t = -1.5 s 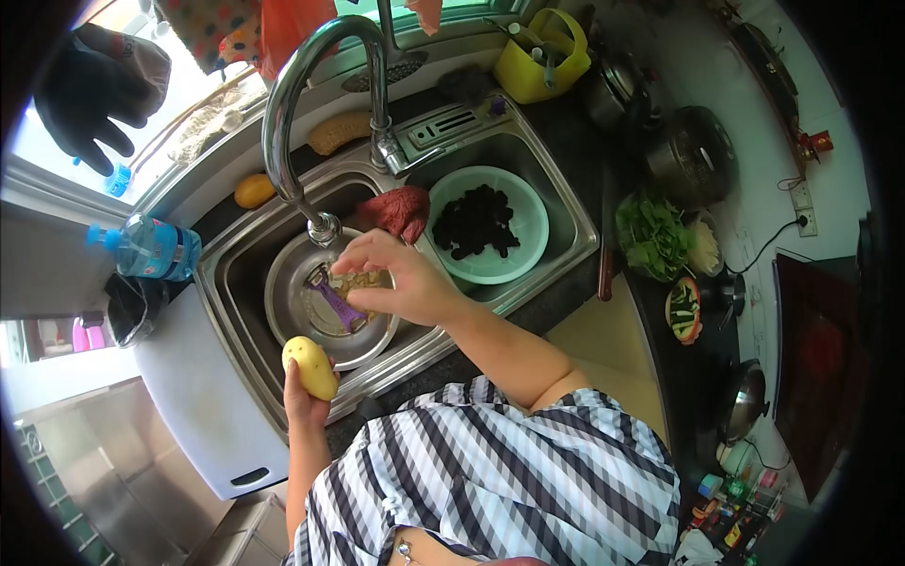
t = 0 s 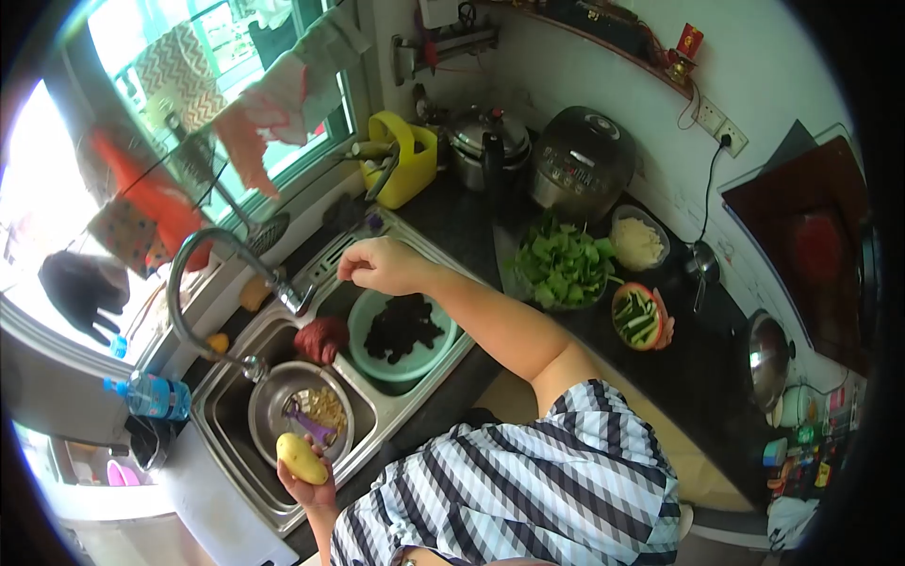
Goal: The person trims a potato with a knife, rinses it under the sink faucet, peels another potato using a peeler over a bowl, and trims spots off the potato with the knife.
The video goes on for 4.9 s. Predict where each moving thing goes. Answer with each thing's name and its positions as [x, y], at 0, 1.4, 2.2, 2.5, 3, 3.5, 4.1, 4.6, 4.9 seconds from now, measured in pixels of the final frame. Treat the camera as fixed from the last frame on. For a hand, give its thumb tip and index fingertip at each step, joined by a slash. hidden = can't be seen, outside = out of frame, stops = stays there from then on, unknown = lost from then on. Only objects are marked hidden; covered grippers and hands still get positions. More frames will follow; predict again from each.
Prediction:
peeled yellow potato: [301, 458] [366, 402] [332, 470] [291, 484] [268, 483] [274, 510] [277, 496] [286, 490] [282, 488]
left hand: [278, 460]/[293, 439] [340, 401]/[358, 385] [308, 479]/[319, 452] [302, 488]/[274, 460] [280, 499]/[248, 463] [278, 513]/[275, 496] [278, 502]/[276, 484] [281, 495]/[286, 477] [278, 495]/[287, 477]
right hand: [354, 279]/[347, 277] [663, 196]/[626, 220] [348, 353]/[347, 356] [282, 490]/[265, 465] [258, 454]/[258, 459] [297, 391]/[308, 395] [363, 353]/[354, 336] [519, 307]/[530, 295] [502, 320]/[503, 310]

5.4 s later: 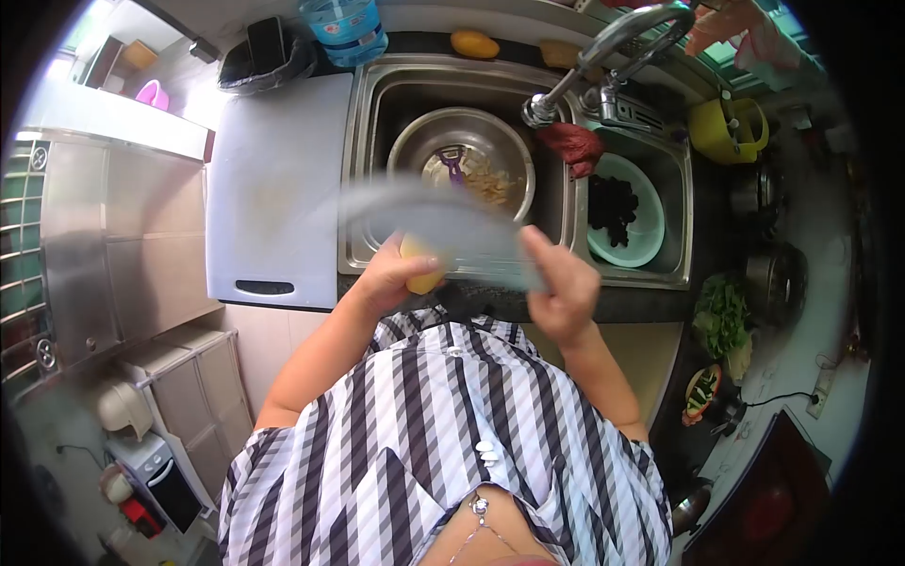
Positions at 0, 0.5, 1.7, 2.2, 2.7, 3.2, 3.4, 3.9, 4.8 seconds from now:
peeled yellow potato: [420, 265] [407, 230] [449, 245] [453, 231] [453, 231] [451, 220] [458, 253] [445, 231] [451, 253]
large kitchen knife with wooden handle: [460, 241] [365, 294] [517, 145] [411, 285] [400, 272] [402, 273] [469, 165] [416, 287] [464, 165]
left hand: [435, 255]/[441, 223] [401, 236]/[409, 206] [471, 260]/[444, 215] [449, 236]/[445, 213] [456, 249]/[444, 214] [434, 229]/[438, 209] [476, 277]/[452, 226] [437, 238]/[439, 219] [460, 259]/[460, 226]
right hand: [541, 273]/[531, 229] [439, 273]/[420, 245] [526, 208]/[525, 188] [499, 282]/[484, 249] [494, 279]/[485, 249] [486, 264]/[474, 235] [526, 203]/[528, 183] [509, 286]/[491, 251] [521, 208]/[525, 187]

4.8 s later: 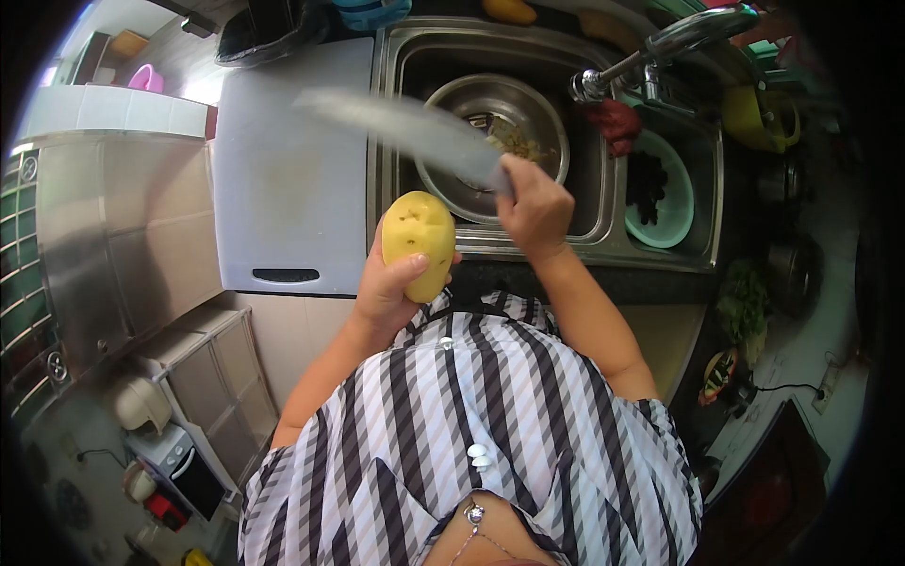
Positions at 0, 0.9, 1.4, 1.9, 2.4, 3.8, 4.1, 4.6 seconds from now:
peeled yellow potato: [419, 245] [422, 216] [417, 208] [419, 203] [424, 217] [427, 219] [427, 218] [422, 197]
large kitchen knife with wooden handle: [436, 139] [376, 294] [369, 278] [375, 243] [373, 306] [363, 304] [362, 292] [375, 276]
left hand: [425, 255]/[431, 211] [416, 221]/[407, 190] [407, 218]/[401, 190] [429, 240]/[414, 196] [409, 219]/[407, 190] [424, 226]/[409, 190] [428, 231]/[409, 191] [413, 206]/[411, 185]
right hand: [504, 185]/[508, 162] [467, 276]/[451, 250] [457, 264]/[443, 236] [473, 254]/[464, 223] [471, 278]/[446, 244] [475, 291]/[453, 252] [473, 286]/[453, 249] [464, 238]/[454, 213]

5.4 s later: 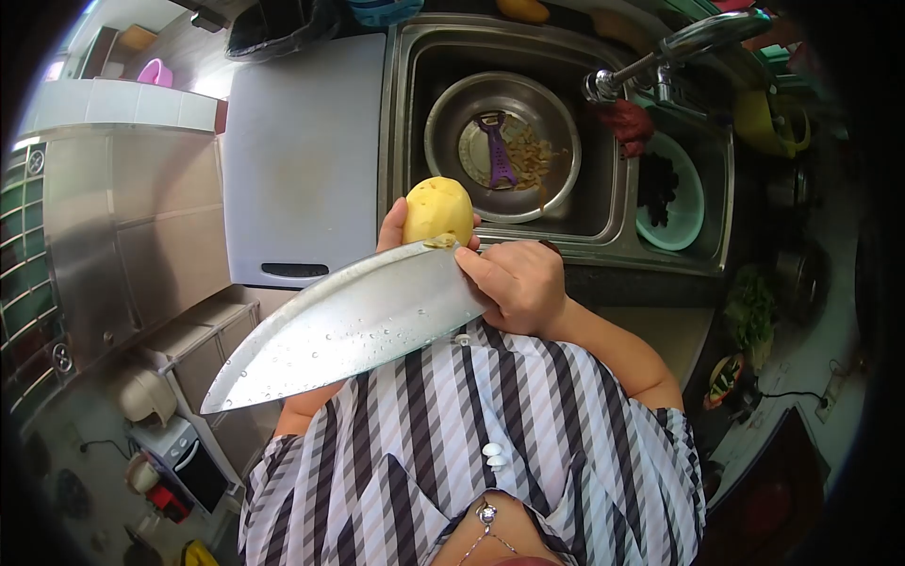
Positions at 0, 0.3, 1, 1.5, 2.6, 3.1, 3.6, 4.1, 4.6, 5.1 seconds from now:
peeled yellow potato: [438, 214] [437, 210] [425, 227] [443, 181] [443, 195] [442, 221] [462, 231] [470, 241] [465, 206] [452, 201]
large kitchen knife with wooden handle: [385, 311] [383, 298] [561, 106] [404, 247] [392, 262] [564, 104] [418, 157] [494, 103] [431, 272] [405, 262]
left hand: [389, 197]/[458, 201] [394, 198]/[459, 201] [386, 206]/[442, 193] [442, 212]/[438, 176] [446, 209]/[427, 181] [457, 235]/[437, 180] [493, 261]/[468, 192] [478, 255]/[471, 200] [474, 222]/[466, 189] [459, 222]/[442, 184]
right hand: [475, 277]/[462, 254] [474, 270]/[461, 247] [549, 161]/[549, 160] [515, 243]/[506, 209] [482, 245]/[469, 220] [545, 173]/[548, 175] [481, 227]/[498, 185] [521, 192]/[527, 169] [534, 266]/[516, 232] [519, 269]/[498, 226]

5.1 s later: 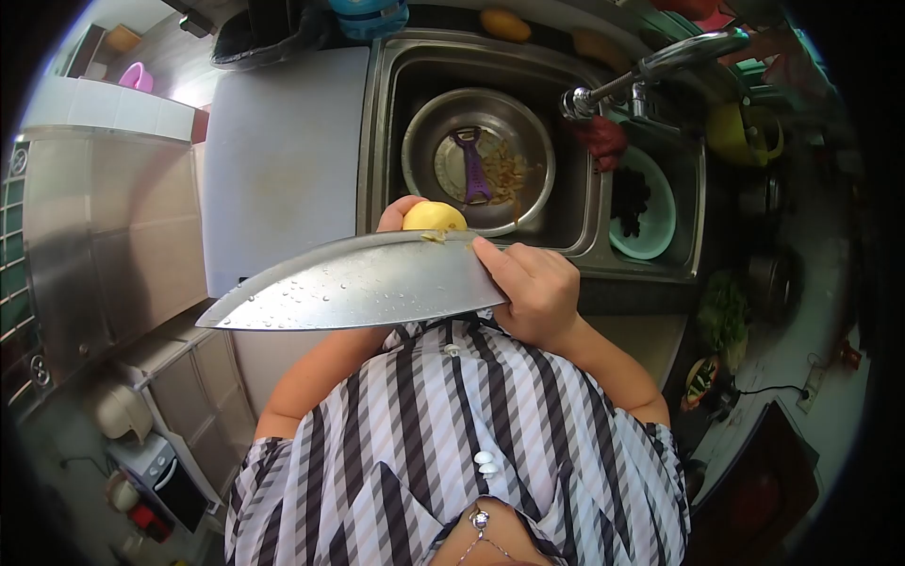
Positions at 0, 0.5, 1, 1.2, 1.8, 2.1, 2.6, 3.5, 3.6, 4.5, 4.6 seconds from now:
peeled yellow potato: [434, 218] [428, 230] [411, 213] [422, 216] [429, 200] [427, 195] [427, 185] [439, 193] [438, 194] [417, 232] [417, 226]
large kitchen knife with wooden handle: [389, 279] [518, 127] [496, 133] [465, 158] [391, 269] [395, 254] [398, 256] [396, 259] [396, 260] [543, 130] [536, 145]
left hand: [441, 239]/[423, 201] [463, 256]/[419, 200] [404, 209]/[425, 185] [430, 236]/[423, 180] [423, 214]/[413, 175] [398, 209]/[420, 185] [397, 204]/[421, 180] [417, 201]/[427, 176] [423, 207]/[427, 177] [406, 221]/[423, 194] [383, 200]/[430, 193]
right hand: [501, 285]/[481, 243] [536, 180]/[539, 175] [516, 209]/[515, 200] [509, 228]/[511, 202] [496, 271]/[480, 239] [493, 259]/[475, 225] [487, 245]/[478, 217] [504, 260]/[489, 227] [500, 263]/[485, 231] [544, 190]/[547, 183] [526, 211]/[529, 213]

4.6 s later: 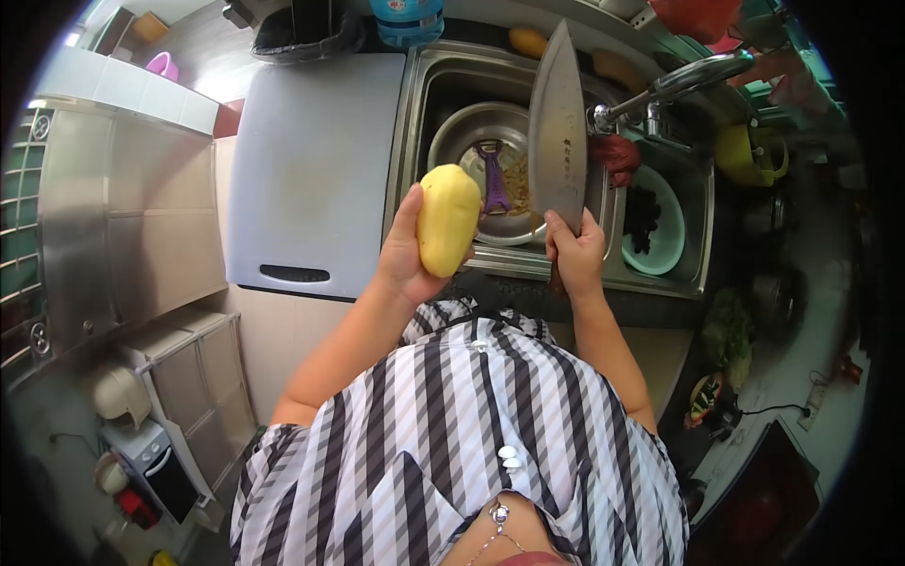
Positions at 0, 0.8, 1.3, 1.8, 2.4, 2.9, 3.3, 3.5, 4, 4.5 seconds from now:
peeled yellow potato: [447, 219] [483, 226] [480, 204] [477, 183] [455, 213] [435, 213] [437, 191] [435, 193] [433, 194] [429, 190]
large kitchen knife with wooden handle: [559, 153] [573, 127] [470, 220] [457, 221] [490, 157] [476, 205] [429, 253] [427, 254] [425, 257] [435, 251]
left hand: [417, 191]/[460, 190] [461, 235]/[478, 202] [497, 257]/[496, 204] [484, 244]/[464, 188] [426, 185]/[476, 193] [400, 176]/[448, 178] [398, 178]/[459, 190] [402, 183]/[457, 193] [395, 185]/[450, 194] [390, 187]/[439, 185]
right hand: [548, 215]/[549, 217] [527, 207]/[544, 180] [567, 236]/[558, 204] [548, 237]/[536, 209] [548, 228]/[545, 203] [542, 251]/[533, 214] [528, 269]/[510, 235] [522, 265]/[508, 236] [521, 270]/[506, 238] [518, 247]/[508, 217]

